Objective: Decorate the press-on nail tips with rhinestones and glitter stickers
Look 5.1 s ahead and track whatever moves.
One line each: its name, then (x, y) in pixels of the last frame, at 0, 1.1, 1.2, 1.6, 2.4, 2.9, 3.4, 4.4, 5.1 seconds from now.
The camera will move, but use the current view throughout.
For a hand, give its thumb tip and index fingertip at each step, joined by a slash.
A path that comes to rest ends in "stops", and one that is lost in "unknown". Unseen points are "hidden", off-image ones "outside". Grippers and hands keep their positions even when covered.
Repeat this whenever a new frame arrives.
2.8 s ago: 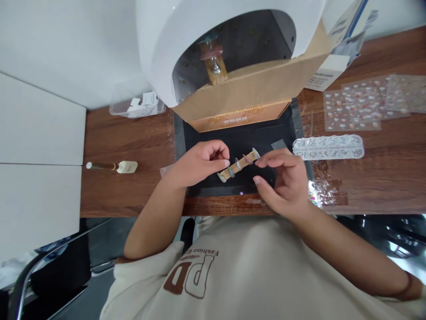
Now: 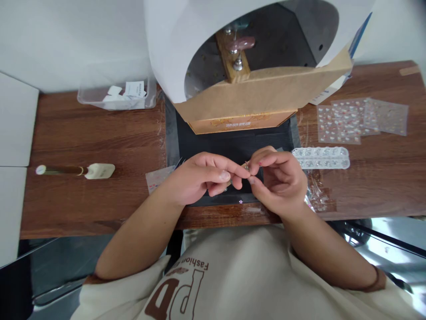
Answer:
left hand: (234, 180)/(248, 178) (215, 162)/(223, 164) (215, 160)/(224, 161) (214, 161)/(223, 155) (218, 160)/(220, 156) (227, 168)/(230, 165) (240, 175)/(245, 174) (229, 166)/(231, 170) (231, 163)/(231, 167)
right hand: (250, 179)/(260, 169) (247, 174)/(240, 173) (248, 174)/(241, 173) (247, 172)/(242, 173) (250, 174)/(245, 174) (252, 173)/(251, 162) (251, 174)/(253, 161) (255, 186)/(250, 155) (247, 205)/(242, 188)

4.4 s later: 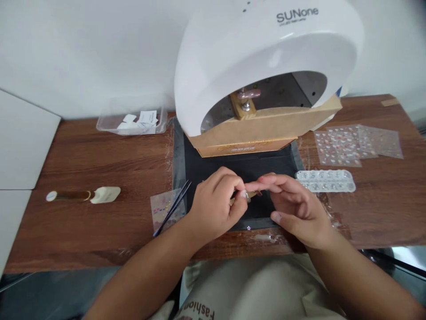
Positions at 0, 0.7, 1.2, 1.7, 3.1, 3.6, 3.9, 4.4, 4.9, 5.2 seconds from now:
left hand: (239, 191)/(241, 195) (239, 186)/(240, 191) (238, 182)/(236, 188) (237, 187)/(237, 192) (242, 190)/(241, 195) (240, 192)/(238, 195) (240, 189)/(242, 194) (240, 196)/(239, 193) (250, 200)/(237, 196) (253, 199)/(242, 197)
right hand: (267, 212)/(261, 181) (258, 231)/(251, 212) (309, 218)/(293, 211) (347, 261)/(323, 225) (246, 229)/(237, 201) (249, 227)/(239, 200) (250, 229)/(240, 199) (250, 230)/(242, 202) (272, 230)/(273, 221) (254, 205)/(272, 204)

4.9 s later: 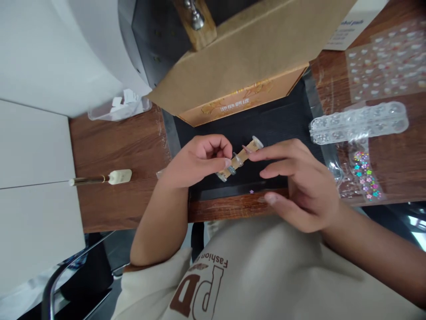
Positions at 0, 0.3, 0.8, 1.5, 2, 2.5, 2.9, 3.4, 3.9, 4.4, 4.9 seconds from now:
left hand: (239, 165)/(225, 163) (237, 163)/(228, 163) (231, 172)/(238, 161) (221, 174)/(240, 155) (218, 173)/(237, 152) (214, 154)/(219, 140) (214, 154)/(218, 142) (211, 154)/(215, 140) (209, 155)/(211, 139) (208, 156)/(208, 142) (208, 157)/(205, 153)
right hand: (263, 193)/(262, 184) (242, 170)/(254, 165) (240, 160)/(243, 168) (245, 159)/(243, 153) (244, 160)/(246, 153) (245, 160)/(237, 165) (243, 158)/(235, 161) (242, 162)/(234, 161) (243, 162)/(234, 162) (245, 161)/(235, 162) (246, 162)/(237, 165)

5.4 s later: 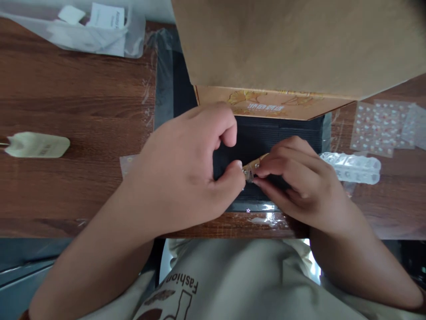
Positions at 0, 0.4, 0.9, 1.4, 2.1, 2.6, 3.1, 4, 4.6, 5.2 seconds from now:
blue-purple tweezers: hidden hidden (148, 182) (155, 169) (269, 249) (268, 247) (268, 245) (232, 185) (227, 188) (229, 187)
right hand: (258, 180)/(258, 182) (280, 191)/(307, 209) (290, 213)/(337, 221) (292, 213)/(334, 211) (312, 229)/(392, 227) (314, 231)/(355, 215) (304, 222)/(325, 206) (294, 208)/(293, 190) (288, 210)/(279, 188) (284, 207)/(269, 183)

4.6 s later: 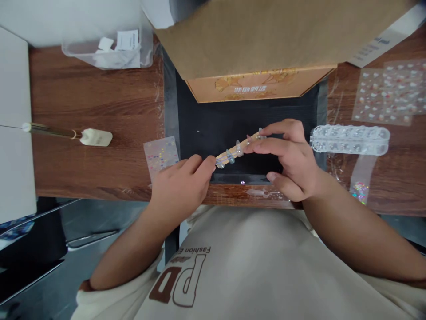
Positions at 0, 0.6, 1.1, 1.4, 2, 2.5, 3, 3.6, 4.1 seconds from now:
blue-purple tweezers: (218, 160) (219, 160) (218, 161) (213, 162) (184, 147) (194, 142) stops
left hand: (207, 171)/(211, 161) (207, 170)/(211, 160) (207, 171)/(211, 160) (205, 170)/(206, 159) (176, 161)/(178, 148) (187, 154)/(190, 143) (186, 151)/(191, 140) stops
right hand: (265, 174)/(251, 153) (264, 173)/(246, 151) (260, 173)/(242, 155) (260, 173)/(243, 155) (265, 176)/(249, 155) (258, 173)/(240, 158) (261, 174)/(242, 159) (258, 176)/(239, 161) (263, 176)/(244, 158)

